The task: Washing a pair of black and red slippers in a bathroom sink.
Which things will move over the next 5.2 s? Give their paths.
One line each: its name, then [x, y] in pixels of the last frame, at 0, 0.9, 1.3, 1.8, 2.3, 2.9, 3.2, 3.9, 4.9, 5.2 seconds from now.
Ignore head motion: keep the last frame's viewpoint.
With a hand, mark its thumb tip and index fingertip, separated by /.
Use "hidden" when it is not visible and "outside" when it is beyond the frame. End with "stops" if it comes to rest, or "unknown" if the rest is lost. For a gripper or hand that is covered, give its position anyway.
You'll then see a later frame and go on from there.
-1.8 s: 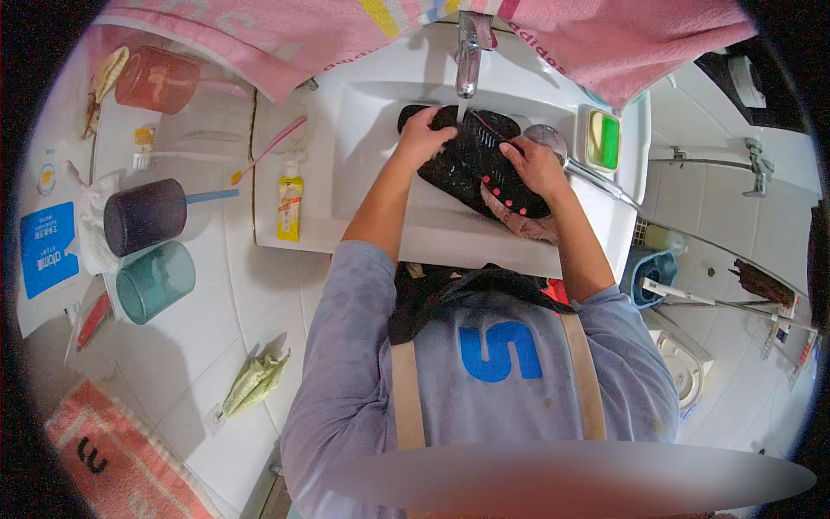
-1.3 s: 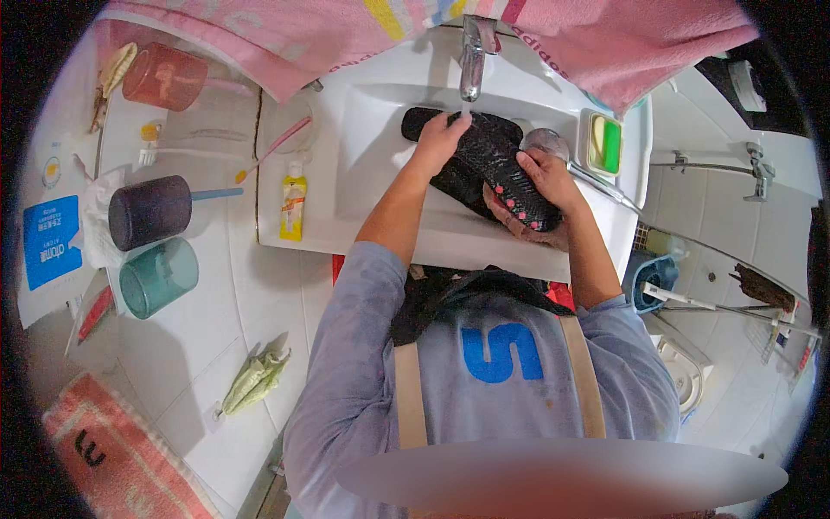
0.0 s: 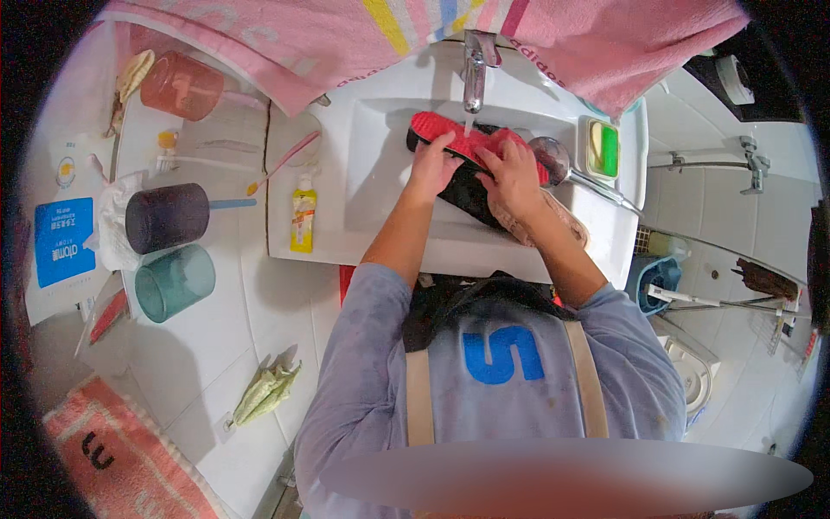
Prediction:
red slipper with black sole: [475, 147] [453, 144] [430, 136] [496, 144] [500, 155] [497, 160] [498, 158] [497, 162] [507, 175] [501, 176]
left hand: [444, 128]/[454, 124] [416, 138]/[430, 129] [418, 144]/[411, 127] [447, 128]/[450, 120] [449, 135]/[458, 128] [448, 135]/[459, 130] [451, 132]/[463, 127] [451, 136]/[463, 132] [470, 148]/[465, 136] [479, 140]/[473, 145]
right hand: [484, 174]/[483, 149] [495, 150]/[499, 140] [475, 134]/[475, 125] [540, 166]/[547, 156] [540, 187]/[549, 177] [540, 192]/[548, 182] [541, 190]/[548, 181] [539, 190]/[547, 182] [555, 198]/[561, 188] [550, 197]/[554, 186]

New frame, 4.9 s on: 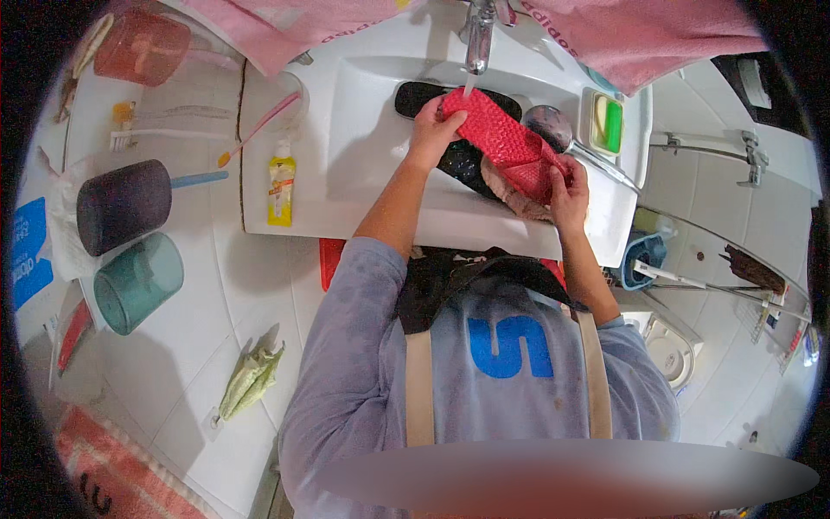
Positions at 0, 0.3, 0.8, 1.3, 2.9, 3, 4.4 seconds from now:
red slipper with black sole: [503, 143] [496, 143] [449, 115] [427, 113] [392, 106] [390, 106] [424, 94]
left hand: [464, 112]/[458, 100] [475, 104]/[466, 109] [424, 94]/[432, 91] [439, 114]/[436, 103] [404, 103]/[395, 88] [400, 103]/[392, 88] [445, 102]/[436, 90]
right hand: [554, 169]/[560, 160] [548, 169]/[553, 157] [505, 123]/[505, 115] [454, 115]/[461, 98] [441, 91]/[434, 87] [435, 94]/[430, 88] [488, 100]/[482, 95]

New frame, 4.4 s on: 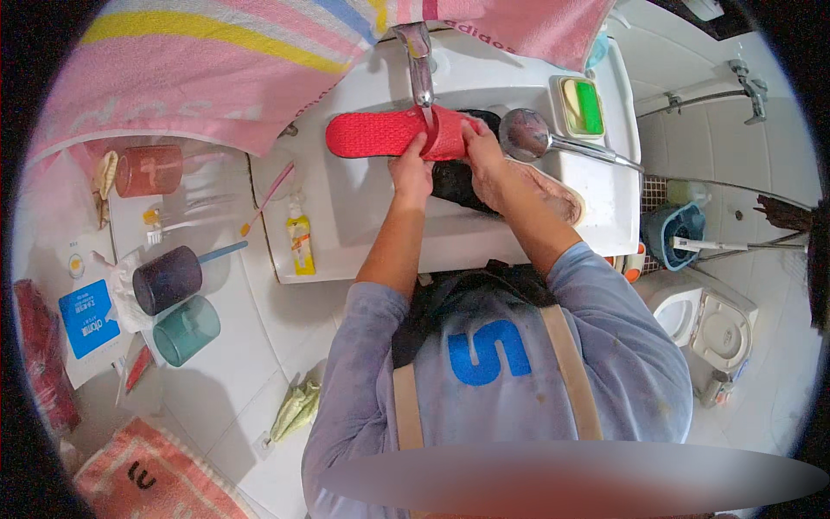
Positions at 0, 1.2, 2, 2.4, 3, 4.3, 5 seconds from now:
red slipper with black sole: [402, 134] [388, 130] [404, 124] [397, 121] [400, 149] [397, 142] [445, 135]
left hand: [420, 136]/[411, 126] [402, 146]/[399, 135] [409, 152]/[391, 142] [411, 146]/[387, 125] [400, 151]/[393, 144] [389, 138]/[403, 135] [454, 143]/[455, 136]
right hand: [461, 121]/[457, 117] [457, 129]/[452, 113] [478, 124]/[467, 112] [461, 117]/[450, 116] [443, 110]/[436, 121] [447, 127]/[435, 113] [521, 138]/[515, 118]

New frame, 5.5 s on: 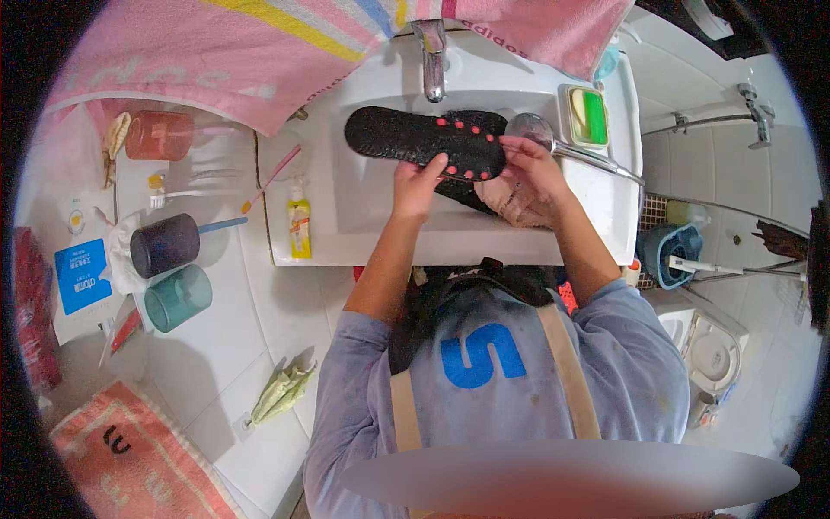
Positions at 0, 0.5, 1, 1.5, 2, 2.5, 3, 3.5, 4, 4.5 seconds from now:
red slipper with black sole: [427, 141] [381, 145] [370, 144] [371, 141] [426, 143] [337, 285] hidden hidden hidden hidden
black slipper with white lettering: [456, 127] [456, 127] [456, 127] [456, 127] [456, 127] [456, 127] [439, 136] [421, 139] [404, 140] [446, 153]
left hand: [442, 158]/[437, 145] [394, 155]/[387, 147] [378, 152]/[370, 139] [382, 150]/[370, 136] [413, 150]/[422, 145] [314, 299]/[331, 286] [354, 271]/[347, 263] [387, 220]/[382, 213] [430, 144]/[421, 137] [436, 122]/[428, 126]
right hand: [508, 151]/[499, 138] [454, 130]/[449, 121] [451, 116]/[443, 116] [445, 125]/[440, 120] [498, 124]/[491, 128] [496, 156]/[496, 152] [469, 150]/[471, 114] [462, 139]/[470, 113] [462, 120]/[462, 118] [507, 142]/[508, 142]

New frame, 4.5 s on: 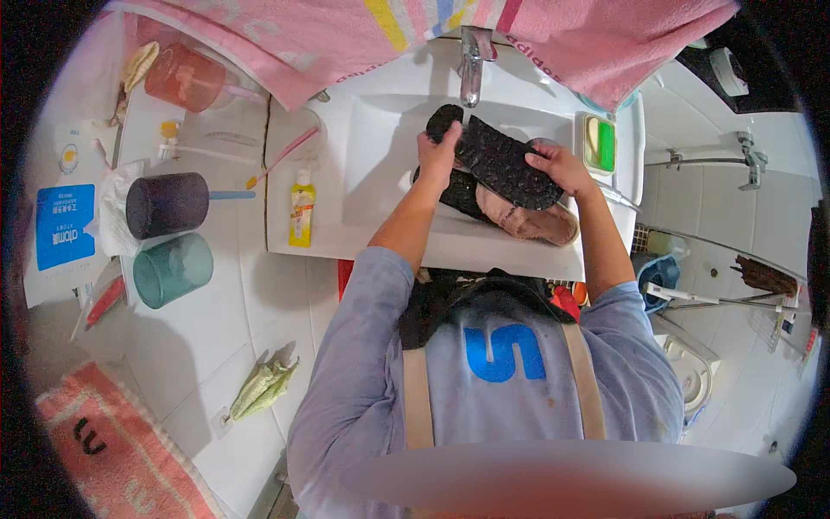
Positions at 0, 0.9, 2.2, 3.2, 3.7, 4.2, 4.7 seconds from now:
black slipper with white lettering: [494, 157] [495, 168] [445, 134] [438, 142] [478, 140] [486, 133] [507, 154]
left hand: [462, 128]/[451, 130] [474, 131]/[438, 115] [427, 142]/[436, 136] [404, 154]/[409, 136] [432, 126]/[446, 128] [460, 134]/[461, 130] [465, 130]/[433, 117]
right hand: [528, 158]/[527, 159] [520, 167]/[517, 167] [458, 122]/[479, 101] [491, 131]/[482, 122] [513, 172]/[503, 151] [521, 160]/[519, 137] [539, 179]/[543, 152]

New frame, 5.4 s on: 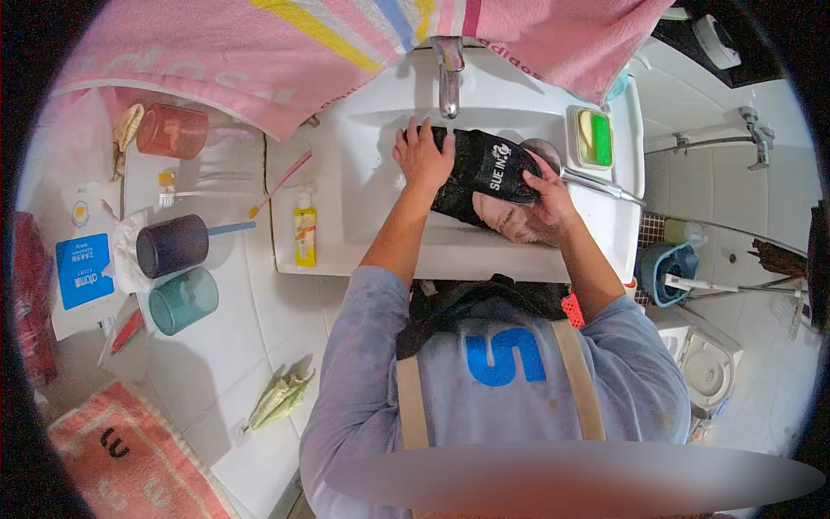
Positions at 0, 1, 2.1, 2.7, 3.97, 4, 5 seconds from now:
black slipper with white lettering: [472, 162] [415, 148] [437, 154] [439, 157] [430, 163] [428, 162] [448, 153]
left hand: [449, 140]/[422, 121] [420, 153]/[420, 146] [449, 153]/[447, 148] [452, 153]/[452, 153] [439, 141]/[437, 154] [435, 139]/[438, 152] [461, 143]/[461, 135]
right hand: [525, 173]/[522, 152] [452, 161]/[463, 131] [464, 136]/[459, 122] [460, 144]/[455, 125] [452, 144]/[445, 130] [451, 143]/[443, 130] [480, 152]/[467, 130]

